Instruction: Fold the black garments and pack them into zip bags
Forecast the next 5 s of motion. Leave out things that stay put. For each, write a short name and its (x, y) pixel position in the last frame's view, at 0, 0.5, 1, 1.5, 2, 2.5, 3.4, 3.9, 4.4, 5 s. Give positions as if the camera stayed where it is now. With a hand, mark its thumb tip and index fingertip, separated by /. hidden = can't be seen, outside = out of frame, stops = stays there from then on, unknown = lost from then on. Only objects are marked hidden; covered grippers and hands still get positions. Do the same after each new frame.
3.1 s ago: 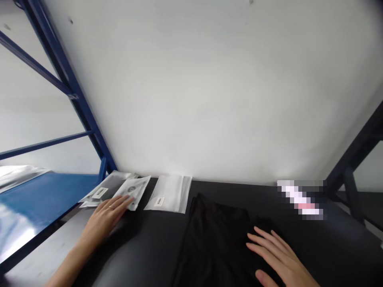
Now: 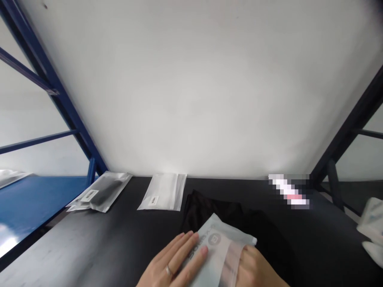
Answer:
frosted zip bag: (217, 254) (170, 196) (160, 191) (167, 190) stops
black garment: hidden (221, 232) (218, 236) (217, 234) (209, 246) (205, 242) (211, 239) (209, 241) (228, 253) (232, 228)
left hand: outside/(208, 255) (146, 198)/(160, 185) (150, 189)/(150, 183) (156, 185)/(153, 175) (201, 236)/(202, 249) (194, 235)/(193, 237) (196, 241)/(194, 232) (190, 248)/(191, 237) (188, 229)/(186, 227) (197, 200)/(194, 191)
right hand: (220, 267)/(224, 286) (238, 257)/(220, 249) (231, 244)/(220, 243) (230, 243)/(219, 242) (226, 241)/(208, 239) (212, 238)/(203, 233) (231, 233)/(229, 226) (220, 236)/(215, 227) (274, 235)/(265, 226) (263, 209)/(258, 204)

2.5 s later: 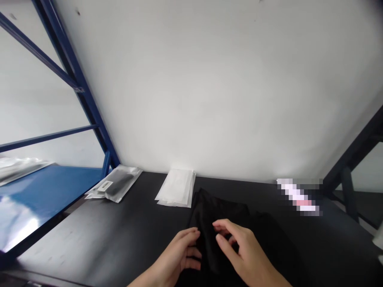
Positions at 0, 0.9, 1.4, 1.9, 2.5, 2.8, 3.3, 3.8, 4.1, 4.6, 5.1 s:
black garment: (211, 239) (217, 237) (215, 238) (233, 252) (238, 228) (234, 238) (236, 238) (232, 259) (232, 250) (231, 248) (234, 251)
left hand: (201, 231)/(200, 233) (203, 236)/(200, 229) (197, 242)/(198, 232) (195, 224)/(192, 223) (204, 198)/(201, 190) (201, 196)/(198, 191) (199, 187)/(195, 190) (172, 275)/(184, 264) (216, 209)/(224, 206) (234, 206)/(236, 209) (233, 215)/(237, 194)
right hand: (219, 234)/(211, 229) (238, 232)/(236, 225) (227, 233)/(222, 225) (282, 238)/(272, 229) (271, 212)/(266, 206) (271, 211)/(271, 208) (282, 216)/(281, 215) (296, 280)/(293, 272) (272, 232)/(267, 225) (274, 240)/(272, 241) (274, 221)/(273, 210)

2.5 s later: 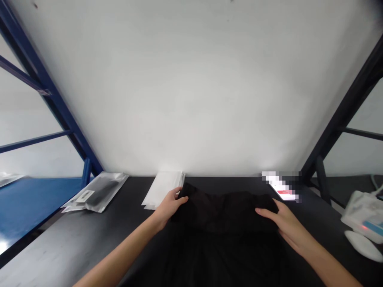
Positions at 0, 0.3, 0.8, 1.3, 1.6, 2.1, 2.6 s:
black garment: (226, 223) (223, 234) (223, 233) (221, 255) (221, 246) (220, 244) (223, 246)
left hand: (192, 198)/(190, 190) (189, 196)/(187, 191) (184, 188)/(181, 191) (159, 280)/(171, 267) (203, 208)/(212, 203) (222, 203)/(223, 205) (222, 211)/(225, 191)
right hand: (255, 205)/(251, 200) (255, 204)/(256, 200) (264, 207)/(264, 206) (276, 265)/(275, 259) (256, 224)/(252, 218) (259, 231)/(257, 232) (258, 212)/(258, 202)

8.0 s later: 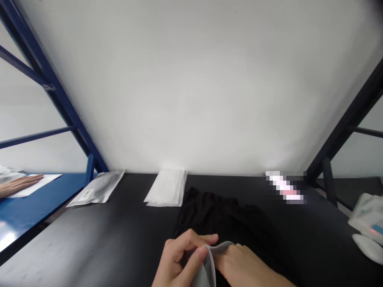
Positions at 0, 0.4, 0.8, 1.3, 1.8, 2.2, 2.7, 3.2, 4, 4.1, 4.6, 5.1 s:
frosted zip bag: (206, 268) (207, 252) (184, 202) (163, 188) (160, 186) stops
black garment: (225, 253) (232, 245) (253, 198) (225, 221) (199, 230) (194, 247) (199, 243) (204, 252) (222, 253) (224, 258) (225, 234) (222, 235)
left hand: (205, 246)/(211, 256) (208, 270)/(203, 244) (167, 196)/(163, 204) (146, 198)/(157, 191) (182, 221)/(184, 222) (182, 237)/(184, 232) (183, 244)/(183, 235) (179, 241)/(178, 236) (171, 232)/(172, 232) (174, 226)/(175, 232) (195, 203)/(193, 195) (188, 197)/(186, 185)

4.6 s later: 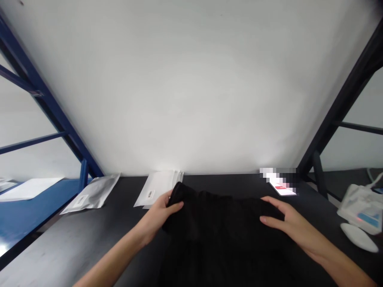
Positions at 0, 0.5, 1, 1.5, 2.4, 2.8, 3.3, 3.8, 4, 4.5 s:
black garment: (220, 231) (218, 233) (218, 235) (222, 253) (219, 240) (214, 238) stops
left hand: (190, 203)/(189, 196) (185, 197)/(182, 186) (178, 198)/(182, 197) (165, 275)/(171, 260) (195, 194)/(192, 188) (185, 185)/(189, 189) (186, 189)/(190, 187) (195, 282)/(201, 226) outside/(197, 227) (179, 256)/(185, 227)
right hand: (258, 213)/(253, 201) (251, 206)/(251, 206) (256, 207)/(257, 208) unknown

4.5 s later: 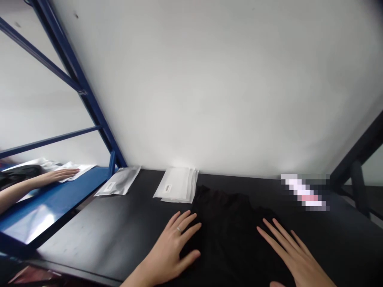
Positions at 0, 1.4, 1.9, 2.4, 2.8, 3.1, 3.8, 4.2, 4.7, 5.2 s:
frosted zip bag: (119, 181) (137, 183) (236, 255) (225, 250) (216, 253) (215, 255) (215, 256) (220, 258) (219, 243) (167, 165)
black garment: (121, 179) (137, 186) (234, 259) (224, 255) (215, 258) (213, 259) (214, 260) (218, 264) (248, 231) (242, 219)
left hand: (193, 251)/(200, 224) (111, 171)/(114, 174) (220, 210)/(217, 228) (214, 204)/(208, 220) (206, 206)/(200, 223) (216, 213)/(210, 230) (221, 218)/(215, 238) (225, 224)/(224, 244) (210, 222)/(203, 227) (159, 179)/(164, 179)
right hand: (270, 278)/(254, 228) (260, 236)/(251, 225) (220, 206)/(222, 216) (227, 224)/(235, 235) (261, 269)/(265, 282) (240, 252)/(231, 259) (240, 263)/(235, 274) outside (250, 223)/(246, 216) (246, 213)/(244, 213)

